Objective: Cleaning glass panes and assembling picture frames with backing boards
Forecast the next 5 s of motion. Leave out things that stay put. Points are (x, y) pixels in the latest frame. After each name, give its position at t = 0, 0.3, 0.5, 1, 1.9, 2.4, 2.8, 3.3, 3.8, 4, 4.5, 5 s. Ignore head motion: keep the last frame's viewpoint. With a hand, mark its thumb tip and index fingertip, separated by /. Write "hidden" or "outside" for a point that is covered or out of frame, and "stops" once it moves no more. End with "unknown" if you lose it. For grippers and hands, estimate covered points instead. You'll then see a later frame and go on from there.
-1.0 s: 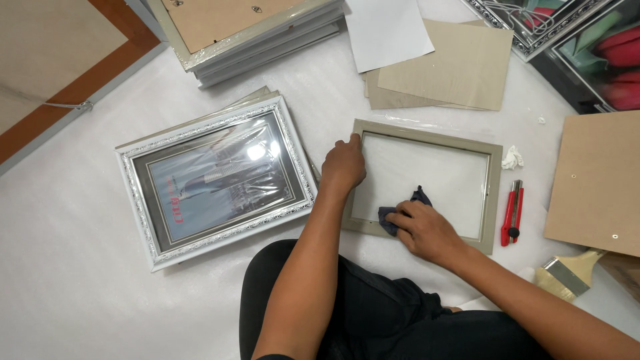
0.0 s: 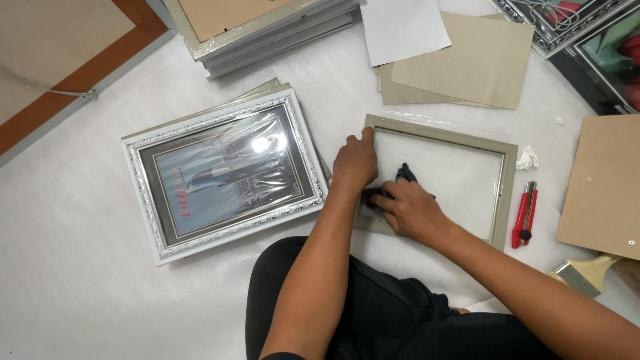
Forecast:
dark blue cleaning cloth: (392, 190) (398, 139) (400, 158) (457, 208) (443, 198) (427, 170) (414, 157) (455, 174) (381, 174) (409, 181) (403, 193) (466, 208)
right hand: (386, 207)/(375, 202) (402, 148)/(392, 139) (391, 176)/(383, 161) (454, 227)/(439, 217) (433, 202)/(437, 188) (421, 181)/(423, 166) (409, 162)/(416, 148) (452, 172)/(459, 163) (380, 181)/(383, 161) (411, 194)/(408, 174) (395, 207)/(380, 201) (475, 225)/(457, 221)

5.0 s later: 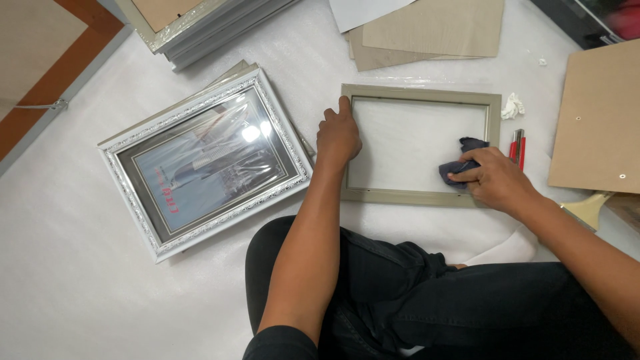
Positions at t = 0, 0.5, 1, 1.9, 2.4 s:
dark blue cleaning cloth: (462, 165) (378, 155) (401, 142) (381, 134) (467, 142)
right hand: (473, 181)/(454, 180) (378, 163)/(371, 148) (397, 134)/(400, 119) (379, 124)/(383, 109) (472, 125)/(478, 116)

